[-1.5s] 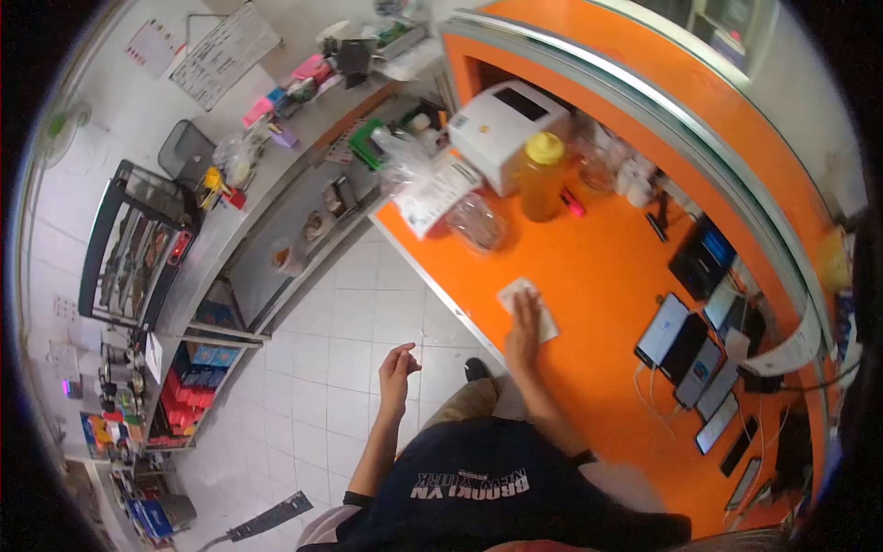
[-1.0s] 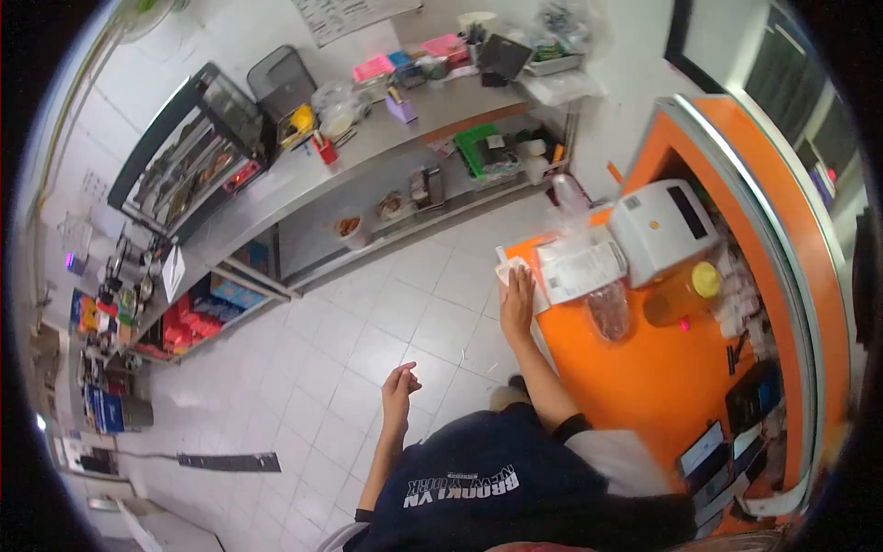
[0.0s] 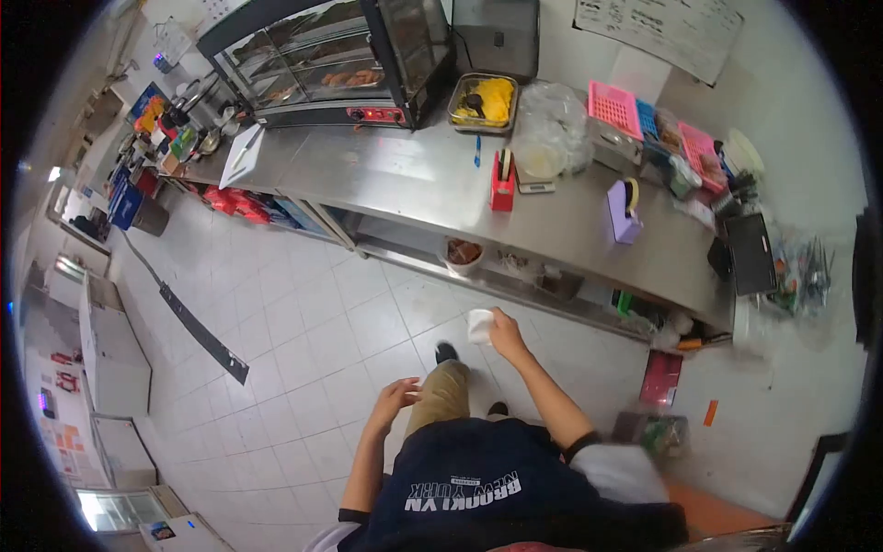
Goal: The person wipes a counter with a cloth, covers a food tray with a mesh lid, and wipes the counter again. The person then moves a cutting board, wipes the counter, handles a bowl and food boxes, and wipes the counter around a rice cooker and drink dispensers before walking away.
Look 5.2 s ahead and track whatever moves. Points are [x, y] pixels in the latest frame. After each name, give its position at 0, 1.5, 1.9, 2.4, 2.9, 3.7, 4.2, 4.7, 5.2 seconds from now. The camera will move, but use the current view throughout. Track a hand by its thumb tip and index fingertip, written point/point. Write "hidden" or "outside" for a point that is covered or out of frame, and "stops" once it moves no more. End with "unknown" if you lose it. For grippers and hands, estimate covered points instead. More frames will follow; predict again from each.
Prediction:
white paper wiping cloth: [480, 326] [536, 49] [530, 67] [508, 113] [518, 143] [481, 138] [510, 136] [548, 134] [581, 207]
black mesh food cover: [494, 33] [498, 35] [493, 38] [469, 40] [471, 44] [468, 51] [469, 52] [475, 68] [486, 102]
blue pen: [477, 150] [477, 150] [477, 150] [477, 150] [495, 128] [516, 121] [532, 125] [552, 171] [571, 223]
left hand: [406, 381]/[417, 382] [465, 121]/[474, 131] [442, 82]/[452, 97] [430, 43]/[441, 48] [430, 48]/[440, 57] [422, 54]/[433, 62] [419, 51]/[428, 58] [419, 70]/[427, 77] [428, 129]/[431, 130]
right hand: [493, 321]/[488, 312] [537, 39]/[544, 38] [535, 55]/[543, 53] [504, 100]/[510, 104] [499, 131]/[502, 133] [471, 139]/[479, 127] [495, 105]/[501, 105] [560, 118]/[566, 128] [595, 193]/[601, 206]

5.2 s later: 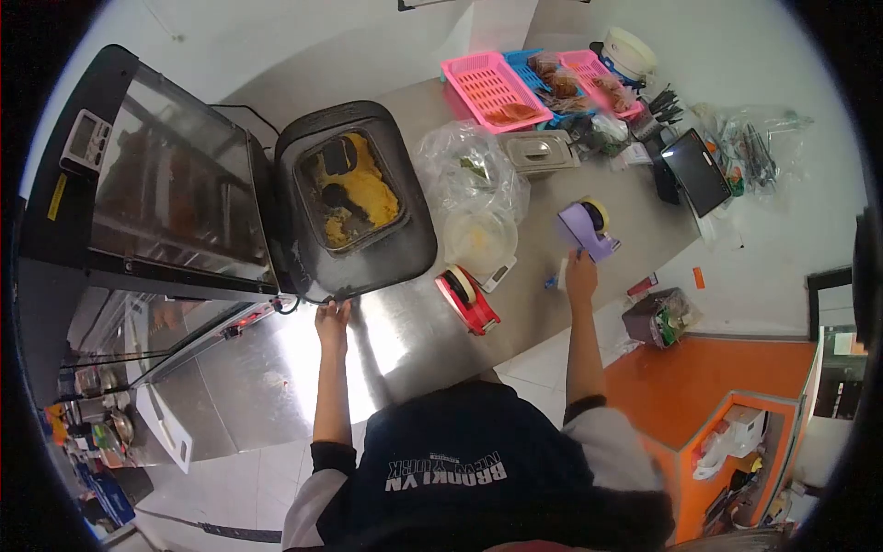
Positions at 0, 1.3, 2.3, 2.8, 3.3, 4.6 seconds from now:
white paper wiping cloth: [563, 273] [324, 333] [402, 331] [283, 355] [258, 398] [222, 455]
black mesh food cover: [353, 197] [335, 238] stops
blue pen: [550, 283] [553, 262] stops
left hand: [331, 302]/[334, 299] [332, 439]/[346, 436] [384, 481]/[375, 481] [395, 519]/[392, 516] [330, 521]/[332, 519] [323, 524]/[323, 521]
right hand: [571, 251]/[580, 256] [327, 345]/[303, 332] [413, 341]/[392, 325] [281, 363]/[262, 350] [273, 405]/[255, 393] [226, 446]/[215, 449]

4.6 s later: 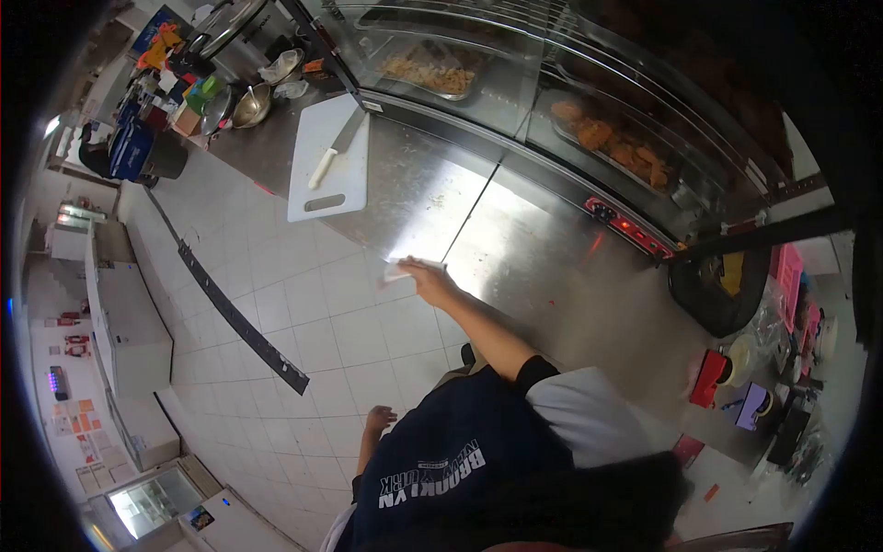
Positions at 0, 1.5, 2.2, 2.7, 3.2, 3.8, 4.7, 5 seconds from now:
white paper wiping cloth: [410, 268] [513, 280] [546, 322] [550, 321] [362, 329] [319, 201] [271, 198] [256, 188]
white cutting board: [330, 156] [330, 156] [330, 156] [330, 156] [330, 156] [330, 156] [278, 172] [239, 182]
white-handled knife: [335, 148] [335, 148] [335, 148] [335, 148] [335, 148] [335, 148] [299, 151] [277, 164]
left hand: [390, 411]/[391, 408] [383, 433]/[385, 432] [375, 389]/[377, 386] [388, 439]/[392, 437] [381, 441]/[384, 440] [302, 249]/[318, 251] [237, 209]/[244, 211] [195, 198]/[205, 202]
right hand: [428, 268]/[410, 256] [520, 295]/[516, 272] [548, 338]/[544, 315] [552, 324]/[552, 309] [364, 315]/[358, 308] [313, 182]/[329, 167] [267, 183]/[284, 161] [255, 193]/[265, 171]

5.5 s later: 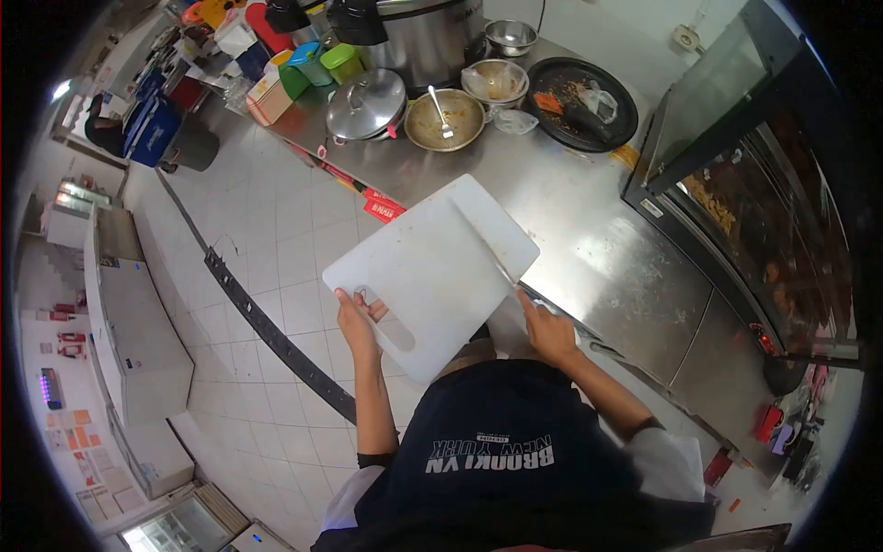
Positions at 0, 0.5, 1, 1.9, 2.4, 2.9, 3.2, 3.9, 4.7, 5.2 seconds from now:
white paper wiping cloth: hidden hidden hidden hidden [603, 193] [622, 166] [633, 149] [588, 169] [574, 171] [564, 173]
white cutting board: [432, 273] [433, 268] [436, 261] [456, 160] [560, 80] [583, 91] [581, 91] [581, 92] [579, 87] [588, 107]
white-handled knife: [494, 258] [497, 240] [492, 243] [562, 105] hidden hidden hidden hidden [538, 93] [538, 93]
small yellow plastic packet: [625, 156] [625, 156] [625, 156] [625, 156] [625, 156] [625, 156] [614, 154] [499, 210] stops
left hand: [337, 291]/[363, 302] [336, 279]/[363, 290] [341, 271]/[366, 284] [326, 155]/[352, 180] [510, 49]/[522, 66] [549, 59]/[557, 73] [546, 61]/[554, 75] [555, 65]/[557, 79] [559, 64]/[561, 71] [561, 119]/[568, 130]
right hand: [527, 327]/[515, 296] [516, 311]/[510, 278] [517, 304]/[510, 270] [578, 154]/[583, 129] [611, 188]/[612, 181] [614, 182]/[619, 172] [622, 157]/[633, 147] [594, 175]/[592, 157] [600, 171]/[607, 153] [545, 164]/[543, 147]

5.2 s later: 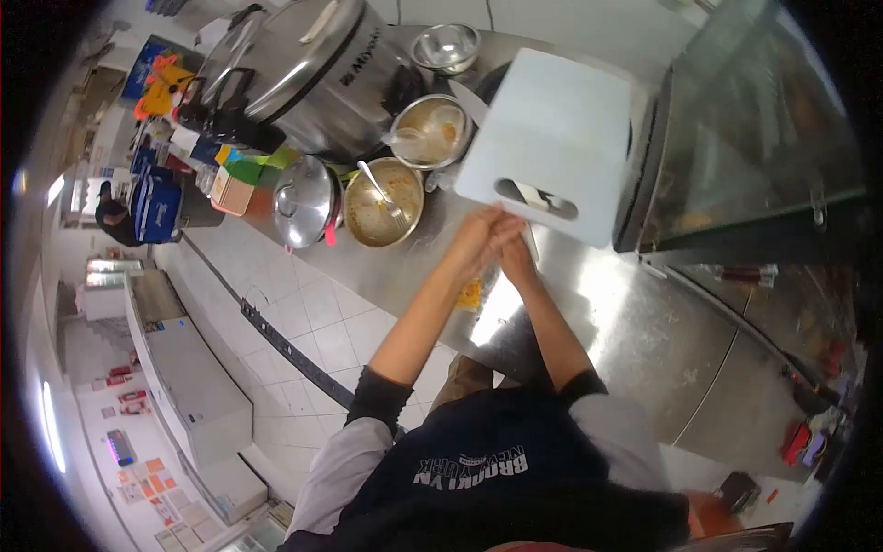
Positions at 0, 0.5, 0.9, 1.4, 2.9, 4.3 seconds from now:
white paper wiping cloth: [531, 243] [478, 239] [451, 206] [465, 251] [628, 492] [497, 446]
small yellow plastic packet: [469, 294] [469, 294] [469, 294] [469, 294] [640, 477] [523, 436]
crumpled white tissue: hidden hidden [267, 181] [267, 181] hidden [240, 195]
left hand: [498, 202]/[514, 209] [445, 235]/[448, 235] [417, 295]/[418, 292] [435, 315]/[438, 307] [567, 442]/[573, 437] [241, 197]/[236, 194]
right hand: [505, 237]/[499, 216] [474, 259]/[459, 238] [460, 225]/[452, 205] [467, 276]/[458, 253] [644, 488]/[644, 477] [508, 439]/[513, 429]

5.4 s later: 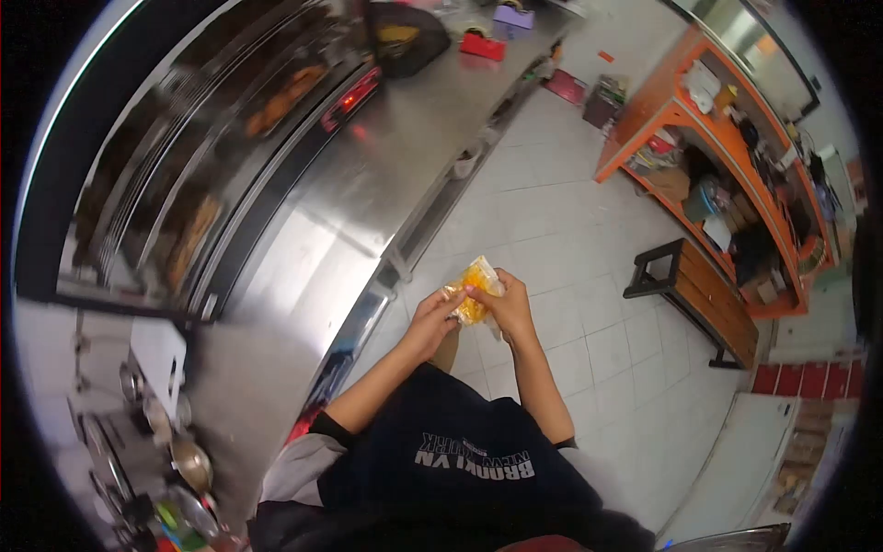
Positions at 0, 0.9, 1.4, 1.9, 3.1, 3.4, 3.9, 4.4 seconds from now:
white paper wiping cloth: [483, 280] [650, 97] [656, 66] [646, 68] [641, 38] [623, 36] [582, 83] [468, 76]
small yellow plastic packet: [472, 294] [633, 92] [639, 58] [619, 76] hidden hidden hidden hidden
crumpled white tissue: [450, 294] [618, 99] [637, 69] hidden hidden hidden hidden hidden
left hand: [457, 291]/[468, 292] [636, 90]/[634, 94] [639, 55]/[640, 60] [621, 75]/[617, 77] [633, 33]/[636, 41] [614, 32]/[615, 37] [583, 75]/[571, 84] [540, 190]/[532, 209]
right hand: [471, 286]/[477, 282] [653, 95]/[654, 97] [656, 66]/[657, 69] [647, 66]/[648, 71] [645, 40]/[645, 41] [625, 31]/[625, 32] [576, 77]/[566, 79] [469, 80]/[463, 74]

